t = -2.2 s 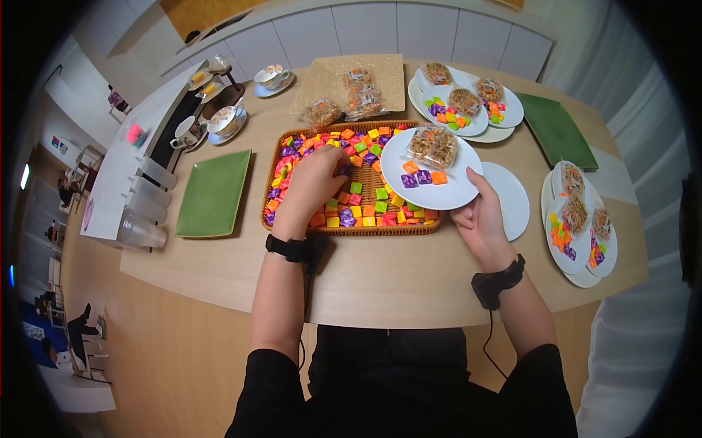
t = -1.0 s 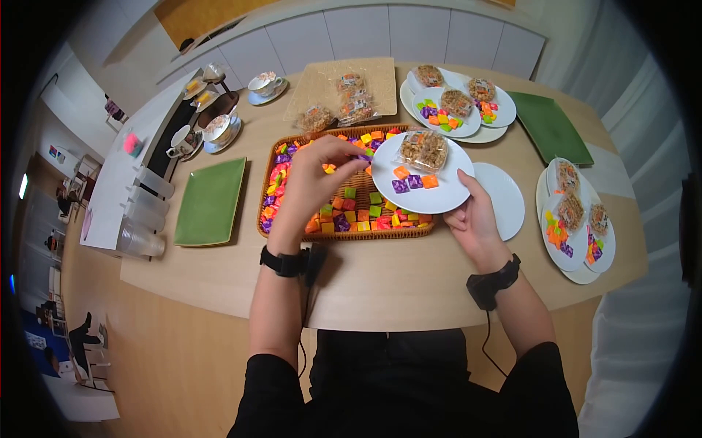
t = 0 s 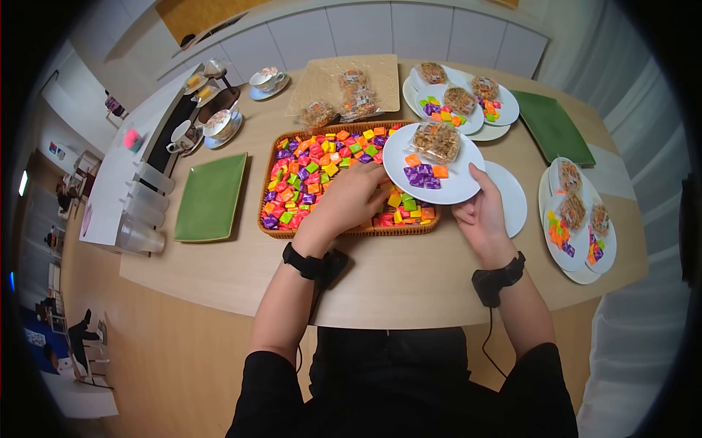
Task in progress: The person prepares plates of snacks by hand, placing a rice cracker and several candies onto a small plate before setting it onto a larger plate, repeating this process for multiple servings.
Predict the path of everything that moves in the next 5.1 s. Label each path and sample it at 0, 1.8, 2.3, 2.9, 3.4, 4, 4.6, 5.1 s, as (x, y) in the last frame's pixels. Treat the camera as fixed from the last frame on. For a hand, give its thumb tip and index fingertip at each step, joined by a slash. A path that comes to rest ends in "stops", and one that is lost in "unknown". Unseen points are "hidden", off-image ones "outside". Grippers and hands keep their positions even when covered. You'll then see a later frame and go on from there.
orange wrapped candies: hidden hidden (368, 147) (396, 163) (404, 154) stops
left hand: (388, 192)/(391, 177) (406, 201)/(408, 182) (366, 150)/(361, 145) (387, 159)/(385, 151) (393, 213)/(398, 200) (393, 221)/(400, 212) stops

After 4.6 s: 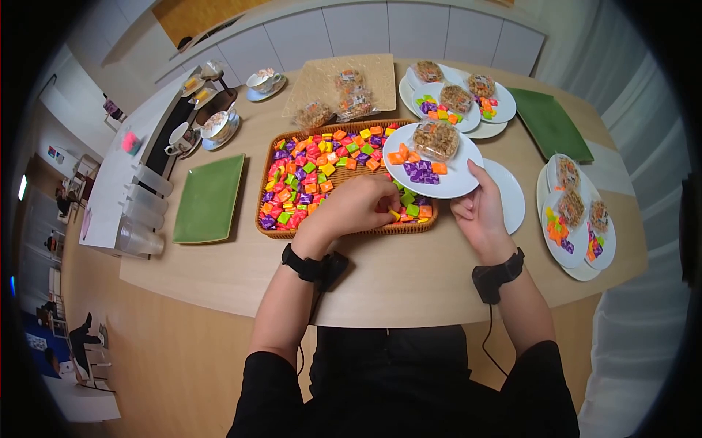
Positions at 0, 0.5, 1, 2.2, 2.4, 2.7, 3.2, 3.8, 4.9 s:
small white plate: (433, 160) (433, 160) (433, 160) (440, 155) (433, 159) (433, 159) (434, 159) (440, 147) (455, 146)
wrapped rice cracker: (437, 138) (437, 139) (437, 139) (443, 133) (436, 135) (437, 138) (437, 137) (444, 125) (458, 123)
purple wrapped candies: (417, 168) (417, 168) (418, 168) (424, 167) (418, 171) (419, 169) (418, 170) (421, 161) (432, 154)
orange wrapped candies: (399, 154) (399, 155) (399, 155) (405, 147) (397, 152) (399, 150) (398, 152) (402, 140) (418, 135)
yellow wrapped candies: hidden hidden (381, 189) (418, 153) (411, 159) (414, 156) (413, 158) (418, 146) (432, 143)
green wrapped candies: hidden hidden hidden hidden hidden hidden hidden (368, 148) (447, 163)
left hand: (388, 216)/(392, 208) (390, 219)/(396, 209) (382, 197)/(378, 185) (408, 206)/(407, 182) (408, 210)/(409, 184) (406, 213)/(413, 192) (407, 215)/(409, 200) (373, 151)/(365, 141) (388, 166)/(381, 159)

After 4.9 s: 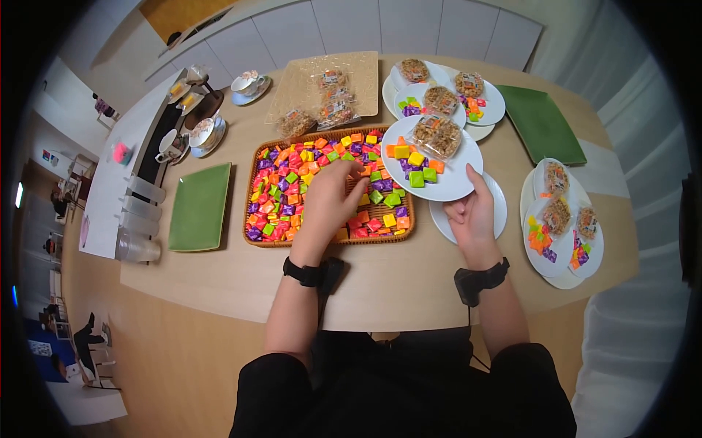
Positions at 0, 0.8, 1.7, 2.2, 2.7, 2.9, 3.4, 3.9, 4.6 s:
small white plate: (432, 159) (431, 160) (431, 161) (431, 160) (432, 159) (432, 159) (422, 166) (408, 176) (416, 168)
wrapped rice cracker: (437, 135) (437, 137) (437, 139) (437, 139) (437, 139) (437, 139) (427, 143) (409, 151) (421, 144)
purple wrapped candies: (409, 168) (410, 167) (410, 168) (410, 168) (410, 168) (409, 168) (401, 176) (388, 190) (395, 182)
orange wrapped candies: (395, 148) (394, 150) (394, 151) (394, 151) (395, 150) (395, 150) (384, 159) (373, 172) (378, 162)
yellow wrapped candies: (409, 155) (409, 157) (409, 157) (409, 157) (409, 157) (409, 157) (398, 164) (381, 180) (390, 168)
green wrapped candies: (423, 176) (422, 178) (422, 177) (423, 178) (423, 178) (423, 178) (413, 185) (400, 199) (408, 189)
red wrapped candies: hidden hidden hidden hidden hidden hidden (371, 173) (370, 191) (385, 177)
left hand: (365, 179)/(358, 171) (367, 195)/(364, 186) (359, 225)/(360, 212) (372, 229)/(376, 216) (373, 229)/(373, 217) (373, 231)/(374, 221) (375, 182)/(362, 172) (367, 170)/(358, 162) (366, 171)/(369, 147)

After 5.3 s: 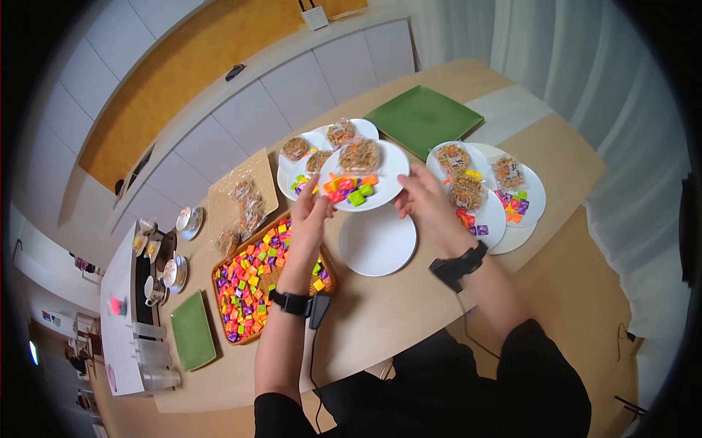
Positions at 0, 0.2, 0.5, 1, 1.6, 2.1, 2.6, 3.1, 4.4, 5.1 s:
small white plate: (364, 175) (403, 132) (418, 109) (419, 106) stops
wrapped rice cracker: (360, 155) (396, 117) (414, 99) stops
small white plate: (377, 240) (377, 240) (377, 240) (377, 240) (377, 240) (377, 240) (381, 238) (302, 246) (302, 261) (304, 268)
wrapped rice cracker: (229, 240) (229, 240) (229, 240) (229, 240) (229, 240) (229, 240) (229, 240) (229, 240) (278, 259) (289, 262)
orange wrapped candies: (331, 184) (372, 139) (396, 115) (401, 108) hidden hidden hidden hidden hidden hidden
green wrapped candies: (361, 195) (400, 147) (418, 119) (420, 114) stops
red wrapped candies: (342, 191) (381, 145) (404, 119) (408, 113) hidden hidden hidden hidden hidden hidden
left hand: (326, 195)/(319, 176) (368, 150)/(358, 136) (397, 121)/(387, 114) (399, 114)/(394, 110) (388, 132)/(387, 130) (357, 245)/(347, 228) (358, 251)/(341, 228) (278, 262)/(255, 241) (295, 275)/(257, 241) (257, 266)/(234, 251)
right hand: (400, 177)/(397, 174) (433, 131)/(429, 131) (442, 109)/(440, 111) (442, 107)/(441, 109) (431, 91)/(428, 96) (407, 256)/(418, 224) (407, 258)/(417, 226) (329, 244)/(327, 247) (320, 246)/(325, 257) (320, 250)/(324, 259)

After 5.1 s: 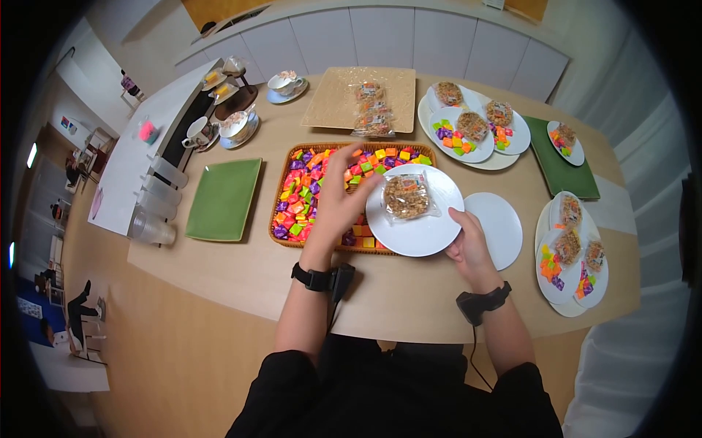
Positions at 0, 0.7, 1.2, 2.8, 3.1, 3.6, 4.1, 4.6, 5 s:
small white plate: (415, 210) (428, 197) (426, 199) (438, 191) stops
wrapped rice cracker: (407, 196) (422, 185) (419, 187) (439, 180) (439, 180) (438, 181) stops
red wrapped candies: hidden hidden (379, 178) (433, 214) stops
orange wrapped candies: hidden hidden hidden hidden hidden (367, 196) (364, 194) (403, 201) (409, 204)
left hand: (381, 179)/(361, 146) (336, 178)/(336, 169) (385, 187)/(382, 165) (365, 199)/(368, 183) (370, 199)/(376, 187) (367, 201)/(370, 189) (366, 197)/(366, 188) (401, 207)/(404, 184) (378, 183)/(373, 165)
right hand: (453, 207)/(446, 217) (466, 201)/(455, 210) (462, 202)/(454, 214) (474, 198)/(465, 209) stops

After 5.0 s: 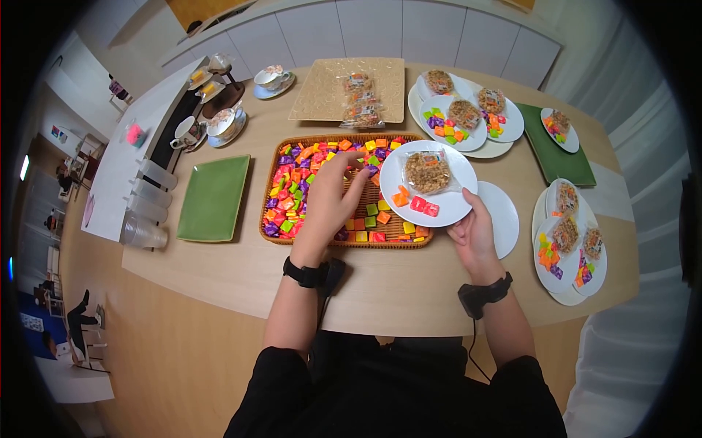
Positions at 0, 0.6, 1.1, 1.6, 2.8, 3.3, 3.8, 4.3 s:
small white plate: (429, 184) (433, 182) (430, 184) (429, 184) (442, 176) stops
wrapped rice cracker: (427, 172) (432, 170) (428, 172) (427, 173) (441, 164) stops
red wrapped candies: (424, 207) (427, 204) (426, 206) (425, 207) (441, 197) stops
orange wrapped candies: (401, 196) (404, 189) (402, 192) (401, 195) (416, 172) stops
purple wrapped candies: hidden hidden hidden (393, 186) (424, 187) stops
left hand: (369, 175)/(363, 157) (370, 194)/(378, 175) (365, 198)/(368, 186) (397, 196)/(398, 171) (395, 207)/(389, 199) (409, 229)/(411, 215) (381, 209)/(382, 194) (386, 215)/(390, 201)

